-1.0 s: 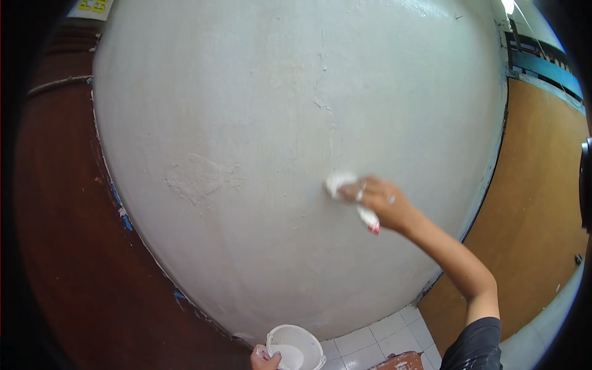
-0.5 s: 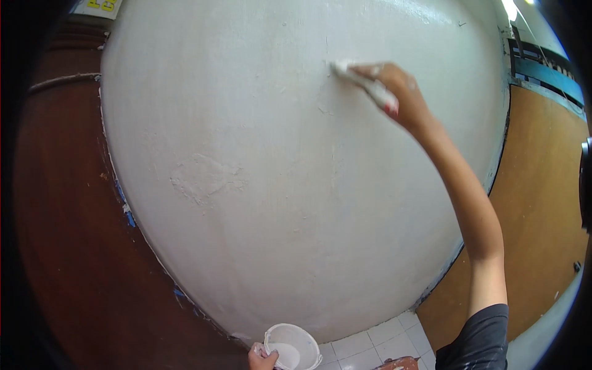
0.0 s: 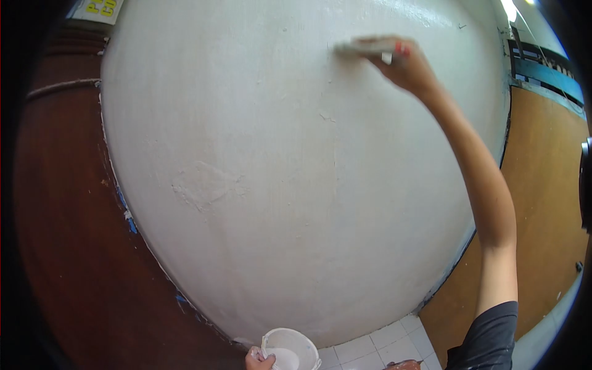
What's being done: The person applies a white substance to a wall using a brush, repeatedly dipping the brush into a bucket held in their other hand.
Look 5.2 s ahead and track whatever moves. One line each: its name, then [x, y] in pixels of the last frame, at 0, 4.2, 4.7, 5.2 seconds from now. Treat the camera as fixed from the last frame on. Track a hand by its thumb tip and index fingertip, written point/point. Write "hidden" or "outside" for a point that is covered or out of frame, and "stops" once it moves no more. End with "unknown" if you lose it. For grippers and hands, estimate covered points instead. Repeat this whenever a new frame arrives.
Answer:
white paintbrush with red tip: [370, 49] hidden hidden [192, 15]
small paint bucket: [290, 351] hidden hidden [235, 351]

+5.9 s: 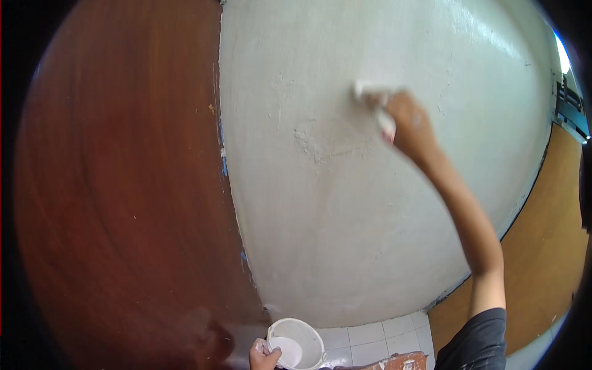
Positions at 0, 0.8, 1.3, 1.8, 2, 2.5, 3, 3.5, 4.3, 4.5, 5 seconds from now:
white paintbrush with red tip: [376, 106] [329, 240] [328, 221] [344, 276] [353, 302] [363, 322] [416, 313] [433, 295] [419, 246] [444, 205] [410, 258]
small paint bucket: [296, 345] [294, 346] [293, 345] [296, 337] [305, 324] [348, 317] [393, 313] [385, 317] [366, 304] [367, 304] [360, 310]
left hand: [276, 348]/[270, 348] [279, 349]/[269, 350] [276, 349]/[266, 350] [279, 344]/[269, 344] [288, 334]/[278, 334] [335, 331]/[327, 329] [381, 325]/[377, 323] [372, 321]/[366, 325] [354, 302]/[346, 301] [354, 302]/[347, 301] [345, 311]/[338, 311]
right hand: [376, 119]/[366, 97] [335, 236]/[323, 228] [332, 222]/[321, 207] [335, 275]/[339, 263] [351, 299]/[350, 290] [354, 325]/[360, 319] [409, 315]/[413, 309] [437, 291]/[435, 290] [421, 240]/[422, 238] [447, 199]/[447, 197] [413, 254]/[414, 251]

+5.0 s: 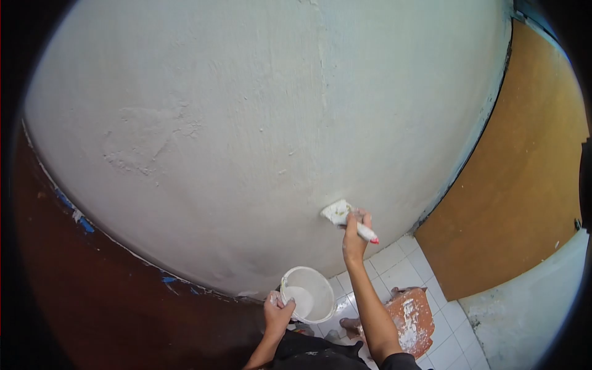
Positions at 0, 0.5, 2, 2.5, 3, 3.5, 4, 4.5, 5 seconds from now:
white paintbrush with red tip: [350, 221] [355, 192] [351, 172] [356, 136] [352, 186] [332, 249] [325, 255] [328, 247] [326, 271]
small paint bucket: [308, 295] [305, 312] [291, 322] [303, 332] [307, 347] [296, 348] [290, 352] [292, 352] [296, 347]
left hand: [293, 301]/[282, 304] [290, 321]/[281, 324] [274, 326]/[267, 330] [291, 343]/[284, 346] [296, 358]/[289, 360] [286, 358]/[279, 360] [278, 362]/[273, 363] [280, 362]/[275, 364] [282, 357]/[278, 358]
right hand: [351, 215]/[353, 210] [358, 184]/[360, 177] [358, 169]/[343, 156] [360, 133]/[343, 113] [354, 181]/[341, 166] [337, 246]/[324, 241] [327, 255]/[318, 250] [330, 244]/[322, 240] [328, 271]/[320, 266]

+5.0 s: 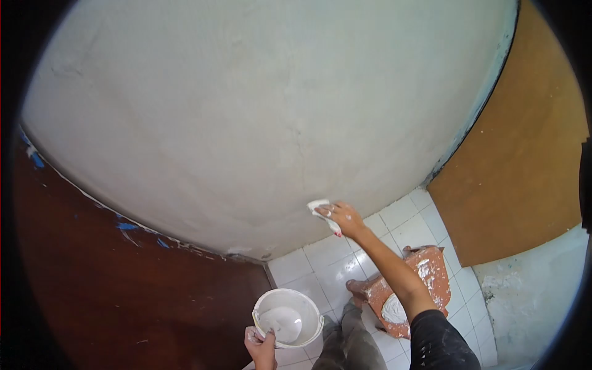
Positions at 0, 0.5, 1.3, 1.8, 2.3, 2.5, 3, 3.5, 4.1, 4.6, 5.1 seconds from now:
white paintbrush with red tip: [326, 216] [376, 254] [433, 242] [448, 218] [404, 188] [404, 144] [379, 114] [400, 1] outside outside [368, 89]
small paint bucket: [287, 318] [328, 278] [416, 237] [403, 235] [347, 223] [326, 225] [297, 228] [300, 243] [288, 262] [285, 275] [273, 276]
left hand: [270, 330]/[264, 332] [304, 295]/[294, 300] [405, 276]/[393, 274] [382, 262]/[372, 259] [317, 232]/[303, 234] [297, 229]/[282, 233] [271, 230]/[255, 233] [273, 248]/[259, 250] [264, 272]/[248, 277] [262, 282]/[250, 286] [248, 283]/[235, 289]
right hand: [328, 217]/[318, 208] [370, 253]/[369, 238] [425, 248]/[428, 235] [439, 225]/[443, 216] [399, 187]/[401, 179] [395, 138]/[398, 135] [377, 103]/[385, 105] outside outside outside [368, 72]/[370, 75]

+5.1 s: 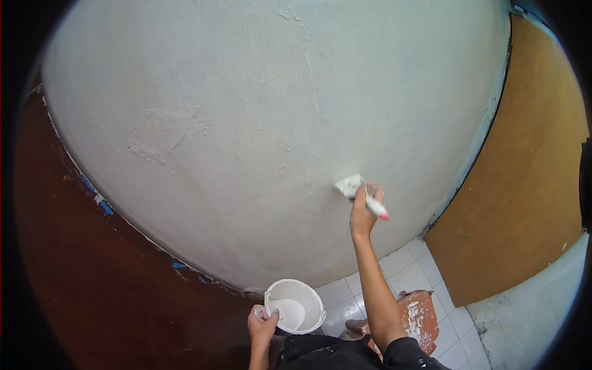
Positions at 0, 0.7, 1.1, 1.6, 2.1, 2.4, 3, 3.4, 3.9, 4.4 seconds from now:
white paintbrush with red tip: [363, 195] [356, 223] [367, 184] [361, 199] [354, 223] [357, 166] [368, 130] [364, 189] [369, 158] [378, 63]
small paint bucket: [294, 307] [289, 300] [292, 292] [289, 286] [289, 290] [287, 289] [305, 312] [316, 328] stops
left hand: [277, 311]/[267, 315] [273, 302]/[264, 303] [275, 293]/[266, 293] [273, 287]/[264, 285] [272, 291]/[264, 289] [271, 291]/[260, 292] [289, 318]/[279, 321] [301, 334]/[292, 338] stops
right hand: [364, 185]/[366, 183] [357, 214]/[360, 212] [368, 175]/[374, 168] [361, 190]/[369, 184] [354, 215]/[360, 211] [358, 157]/[362, 148] [364, 121]/[368, 113] [356, 181]/[367, 168] [377, 153]/[359, 139] [378, 60]/[364, 39]

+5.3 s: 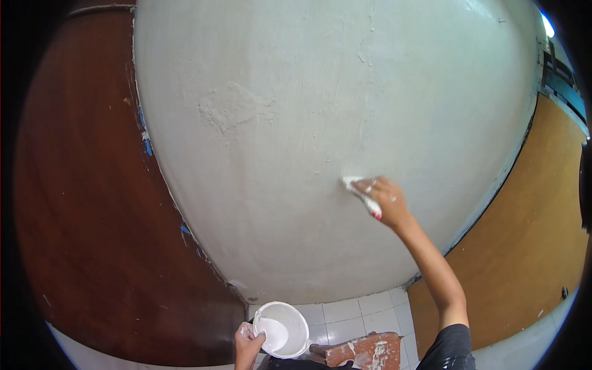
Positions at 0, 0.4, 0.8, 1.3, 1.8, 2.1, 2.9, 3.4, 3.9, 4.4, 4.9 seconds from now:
white paintbrush with red tip: [363, 196] [400, 84] [390, 111] [381, 154] [399, 80] [403, 67] [389, 120] [353, 220] [331, 261] [338, 249] [331, 262]
small paint bucket: [280, 330] [282, 326] [283, 324] [282, 321] [291, 311] [290, 311] [287, 321] [279, 326] [266, 324] [260, 333] [264, 341]
left hand: [264, 334]/[254, 336] [261, 328]/[256, 326] [260, 327]/[256, 325] [260, 323]/[256, 321] [270, 319]/[266, 317] [269, 320]/[264, 317] [268, 325]/[259, 326] [260, 330]/[252, 328] [248, 326]/[240, 323] [239, 335]/[233, 331] [245, 344]/[239, 340]
right hand: [368, 195]/[354, 184] [402, 90]/[394, 71] [390, 113]/[378, 101] [390, 149]/[372, 135] [405, 91]/[392, 67] [402, 69]/[390, 58] [390, 127]/[378, 107] [356, 220]/[346, 209] [335, 260]/[327, 251] [339, 247]/[333, 240] [331, 260]/[327, 254]

